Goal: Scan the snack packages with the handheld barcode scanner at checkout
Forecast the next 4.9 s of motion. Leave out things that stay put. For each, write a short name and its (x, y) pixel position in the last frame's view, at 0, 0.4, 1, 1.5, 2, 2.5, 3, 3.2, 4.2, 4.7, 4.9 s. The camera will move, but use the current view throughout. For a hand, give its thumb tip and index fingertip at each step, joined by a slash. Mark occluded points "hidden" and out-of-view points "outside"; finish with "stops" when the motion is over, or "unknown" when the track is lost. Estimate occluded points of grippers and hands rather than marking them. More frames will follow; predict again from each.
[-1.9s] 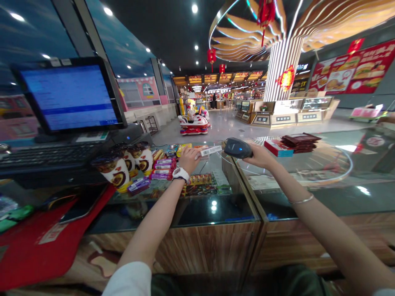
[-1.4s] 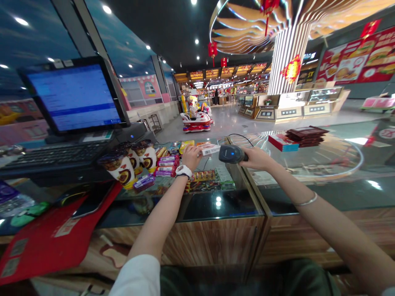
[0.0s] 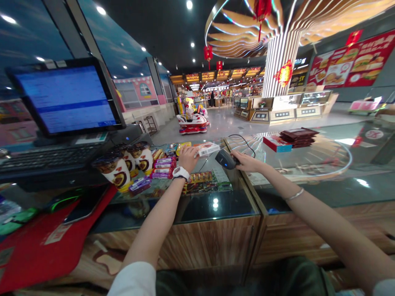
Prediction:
white and orange snack box: (207, 149) (209, 149) (219, 147) (245, 148) (275, 131) (275, 130) (274, 133) (275, 132) (273, 132) (272, 133) (273, 137)
left hand: (198, 154)/(200, 151) (199, 154)/(202, 151) (209, 153)/(213, 151) (238, 156)/(242, 157) (261, 152)/(267, 142) (262, 149)/(269, 138) (262, 151)/(268, 140) (263, 152)/(270, 140) (264, 153)/(272, 142) (263, 152)/(269, 138) (257, 150)/(264, 136)
right hand: (236, 167)/(228, 158) (232, 168)/(223, 161) (230, 159)/(229, 142) (243, 163)/(252, 152) (272, 149)/(280, 139) (270, 141)/(279, 133) (270, 143)/(278, 137) (272, 143)/(279, 137) (281, 149)/(277, 136) (274, 149)/(273, 134) (267, 146)/(266, 133)

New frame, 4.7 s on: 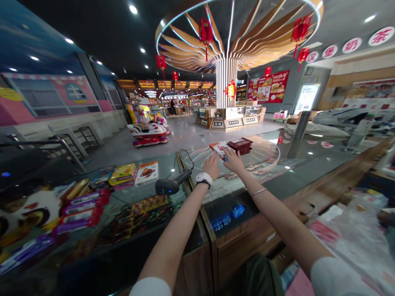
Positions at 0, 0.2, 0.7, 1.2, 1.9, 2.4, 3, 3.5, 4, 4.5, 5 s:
white and orange snack box: (147, 173) (147, 173) (147, 173) (147, 173) (147, 173) (159, 178) (156, 166) (161, 163) (160, 170) (163, 176) (161, 177)
left hand: (215, 168)/(219, 154) (209, 168)/(214, 153) (164, 175)/(167, 163) (143, 187)/(149, 176) (151, 192)/(153, 182) (157, 191)/(159, 182) (152, 182)/(155, 172) (157, 182)/(158, 171) (153, 182)/(157, 175) (155, 181)/(156, 174) (153, 181)/(152, 177)
right hand: (225, 162)/(223, 149) (218, 162)/(216, 149) (184, 169)/(181, 158) (164, 173)/(158, 169) (167, 185)/(161, 182) (174, 183)/(169, 178) (171, 177)/(167, 170) (175, 176)/(168, 171) (174, 176)/(164, 171) (174, 175)/(169, 170) (190, 180)/(178, 174)

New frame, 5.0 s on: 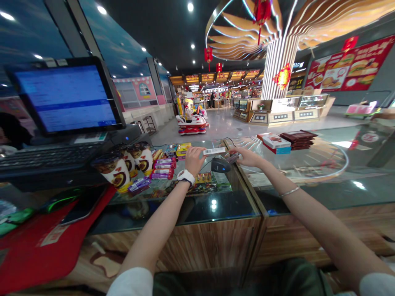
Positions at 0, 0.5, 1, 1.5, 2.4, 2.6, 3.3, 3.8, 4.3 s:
black handheld barcode scanner: (222, 164) (223, 166) (222, 164) (232, 150) (229, 154) (229, 154) (229, 155) (230, 160) (227, 163)
right hand: (237, 160)/(226, 152) (233, 167)/(221, 162) (233, 167)/(222, 161) (238, 159)/(233, 153) (235, 161)/(235, 157) (235, 161)/(235, 157) (234, 162)/(233, 155) (240, 166)/(231, 157) (237, 168)/(228, 160)

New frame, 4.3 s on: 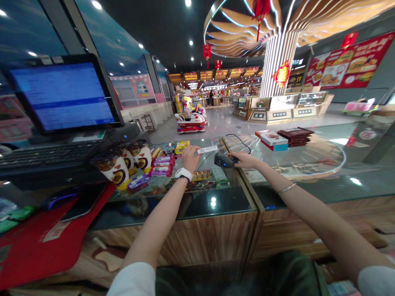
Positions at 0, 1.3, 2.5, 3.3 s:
white and orange snack box: (207, 150) (219, 144) (264, 125) (268, 129)
left hand: (199, 152)/(200, 150) (213, 152)/(212, 145) (261, 140)/(261, 135) (266, 139)/(266, 136)
right hand: (235, 165)/(226, 157) (229, 151)/(225, 145) (276, 138)/(272, 135) (281, 139)/(276, 135)

